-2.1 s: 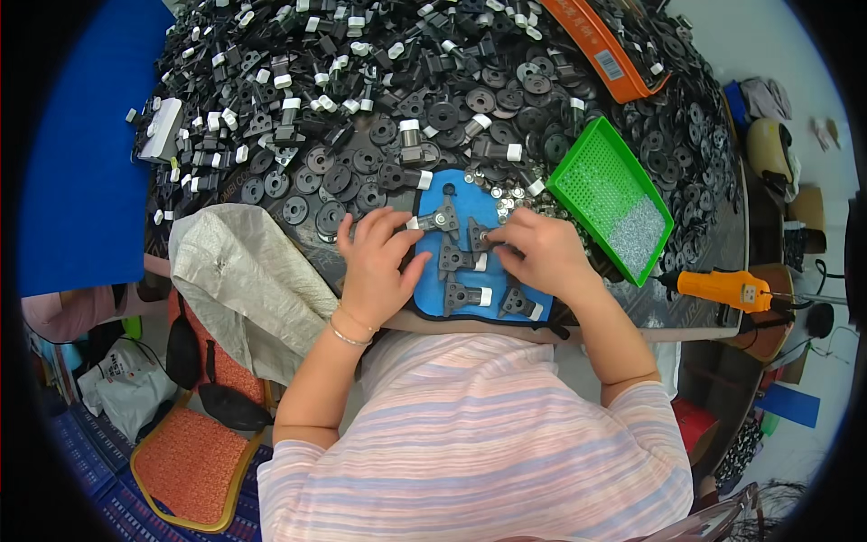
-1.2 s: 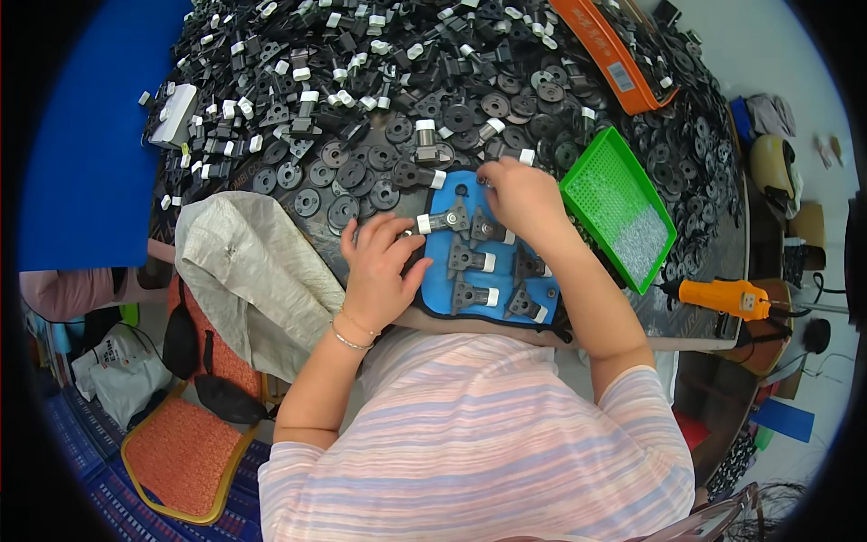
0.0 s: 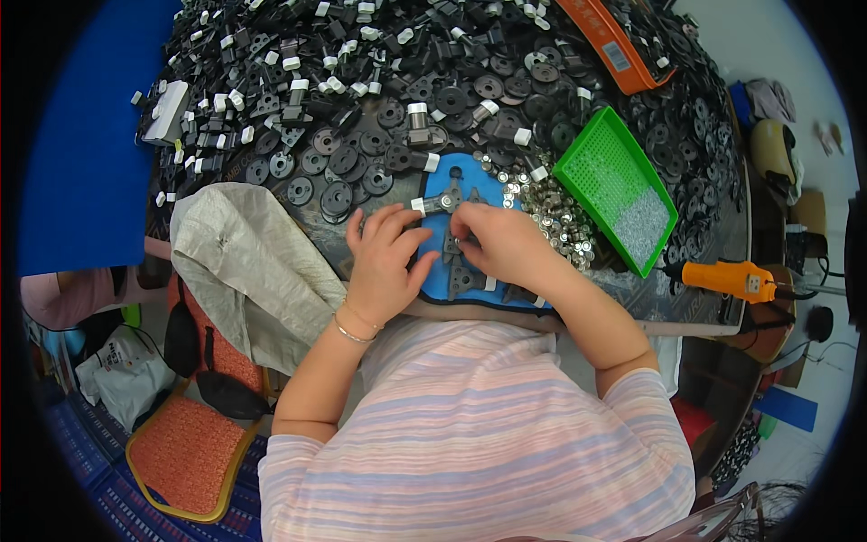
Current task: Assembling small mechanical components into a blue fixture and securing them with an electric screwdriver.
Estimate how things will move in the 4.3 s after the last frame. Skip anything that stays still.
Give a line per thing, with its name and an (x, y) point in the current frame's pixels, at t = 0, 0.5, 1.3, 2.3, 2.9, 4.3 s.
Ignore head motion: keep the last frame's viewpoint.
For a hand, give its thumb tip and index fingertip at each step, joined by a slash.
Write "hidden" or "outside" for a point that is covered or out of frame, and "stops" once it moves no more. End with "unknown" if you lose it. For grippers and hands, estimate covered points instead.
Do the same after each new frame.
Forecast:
right hand: (467, 247)/(463, 230) (476, 286)/(468, 266) (472, 282)/(471, 270) (469, 279)/(467, 264) (533, 256)/(542, 239) (478, 277)/(482, 269)

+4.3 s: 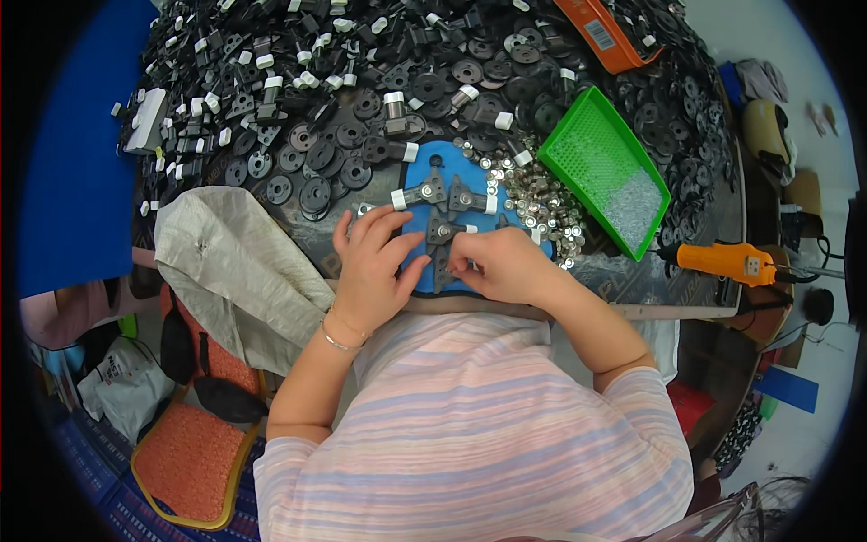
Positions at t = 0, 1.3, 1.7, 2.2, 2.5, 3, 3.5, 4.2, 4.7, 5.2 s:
black plastic disc: hidden hidden hidden hidden hidden hidden hidden hidden (567, 251) (506, 237)
left hand: (422, 261)/(419, 241) (430, 261)/(430, 242) (432, 264)/(432, 246) (435, 265)/(434, 246) (432, 261)/(431, 241) (423, 260)/(419, 238) (410, 255)/(405, 234) (454, 265)/(456, 247) (461, 274)/(464, 253) (465, 271)/(468, 249)
right hand: (465, 268)/(468, 259) (518, 279)/(530, 262) (511, 277)/(525, 262) (509, 279)/(522, 261) (517, 276)/(532, 258) (535, 113)/(536, 66) (518, 71)/(524, 43) (568, 276)/(574, 247) (568, 270)/(572, 242) (517, 249)/(503, 218)

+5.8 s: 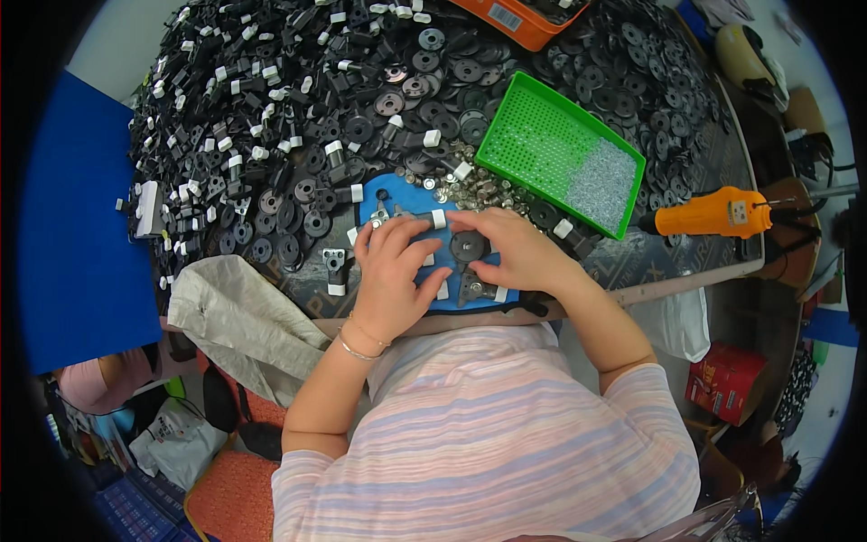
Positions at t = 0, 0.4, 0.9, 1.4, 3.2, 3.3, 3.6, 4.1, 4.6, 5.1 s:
black plastic disc: hidden hidden hidden (538, 260) (477, 288) stops
black plastic disc: hidden hidden hidden hidden (552, 259) (552, 259) (552, 259) (553, 258) (454, 236) (417, 223)
right hand: (479, 268)/(450, 213) (486, 267)/(452, 205) (479, 269)/(457, 204) (542, 280)/(537, 256) (474, 313)/(482, 271) (475, 312)/(482, 271) (478, 312)/(484, 270) (545, 273)/(566, 243) (470, 257)/(444, 221) (436, 243)/(417, 201)

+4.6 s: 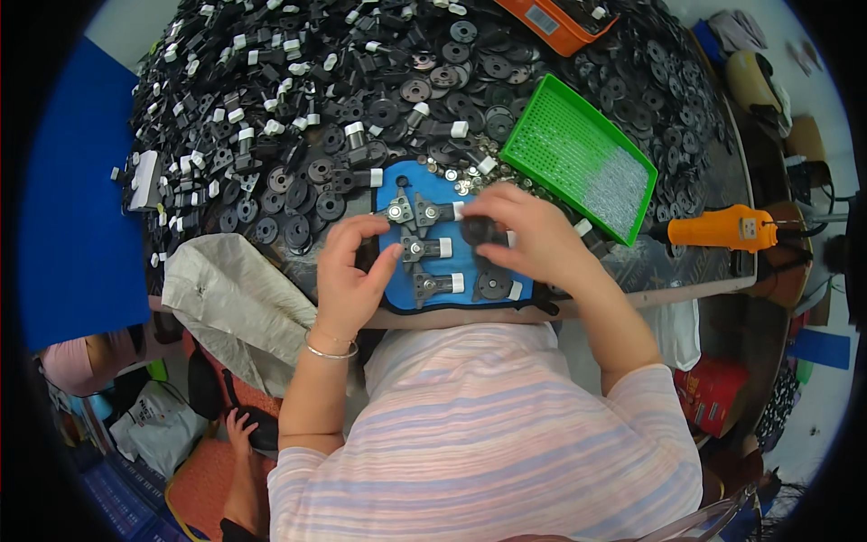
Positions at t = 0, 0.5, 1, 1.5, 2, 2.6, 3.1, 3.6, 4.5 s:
black plastic disc: (478, 229) (437, 213) (435, 211) stops
black plastic disc: hidden hidden hidden hidden hidden (434, 244) (397, 209) stops
left hand: (396, 249)/(384, 231) (378, 257)/(364, 240) (382, 256)/(367, 239) (385, 258)/(374, 240) (412, 251)/(403, 230) (422, 256)/(421, 235) (389, 200)/(403, 191) (412, 230)/(396, 196) (403, 236)/(386, 203)
right hand: (489, 252)/(467, 213) (453, 236)/(437, 191) (452, 229)/(426, 194) (446, 224)/(430, 179) (565, 236)/(565, 226) (468, 273)/(453, 264) (480, 276)/(474, 274) (503, 268)/(498, 264) (563, 301)/(562, 267)

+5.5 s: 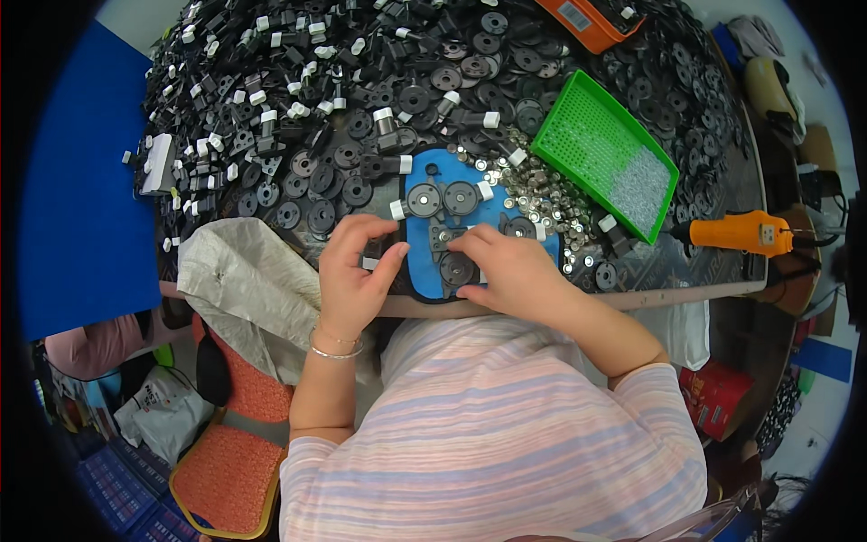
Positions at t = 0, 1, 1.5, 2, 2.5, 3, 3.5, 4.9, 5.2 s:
black plastic disc: (606, 276) (606, 276) (606, 276) (608, 275) (609, 273) (540, 257) (441, 237) stops
left hand: (402, 248)/(391, 228) (407, 250)/(397, 232) (408, 251)/(398, 233) (408, 249)/(396, 231) (415, 245)/(405, 226) (409, 248)/(399, 229) (418, 269)/(412, 250) (383, 262)/(362, 252) (371, 254)/(354, 241)
right hand: (465, 297)/(460, 249) (462, 300)/(457, 263) (460, 299)/(453, 263) (521, 276)/(529, 242) (601, 276)/(621, 253) (601, 270)/(599, 255) (451, 226)/(449, 207) (458, 247)/(455, 217) (581, 240)/(589, 214)

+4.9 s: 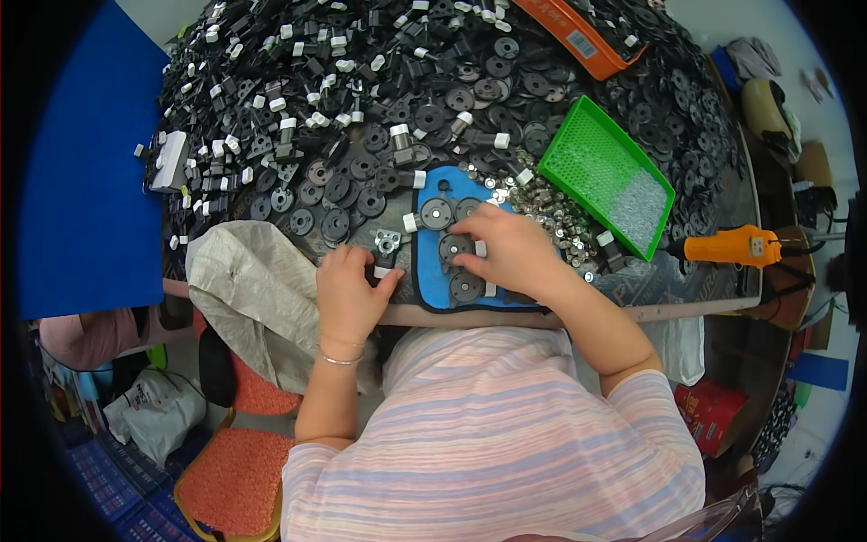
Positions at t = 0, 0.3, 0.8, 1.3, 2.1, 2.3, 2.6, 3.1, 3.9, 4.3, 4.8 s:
black bracket with white tip: (385, 252) (374, 246) (438, 257) (443, 259) (478, 278) (489, 279) (510, 280) (519, 283) (446, 280) (414, 270) (427, 261)
small metal bearing: hidden hidden hidden hidden hidden hidden (588, 258) (530, 280) (453, 275) (419, 266) hidden
left hand: (390, 274)/(371, 263) (378, 265)/(363, 252) (429, 276)/(423, 254) (432, 281)/(425, 258) (464, 294)/(463, 272) (474, 296)/(472, 273) (495, 293)/(496, 271) (507, 293)/(508, 274) (438, 298)/(430, 277) (408, 290)/(399, 271) (426, 266)/(417, 238)
right hand: (465, 260)/(462, 232) (580, 256)/(588, 231) (608, 273)/(621, 254) (581, 271)/(583, 258) (575, 255)/(574, 255) (575, 257)/(577, 257) (577, 257)/(578, 253) (537, 280)/(546, 272) (538, 250)/(546, 238) (489, 175)/(488, 171) (476, 253)/(460, 244)

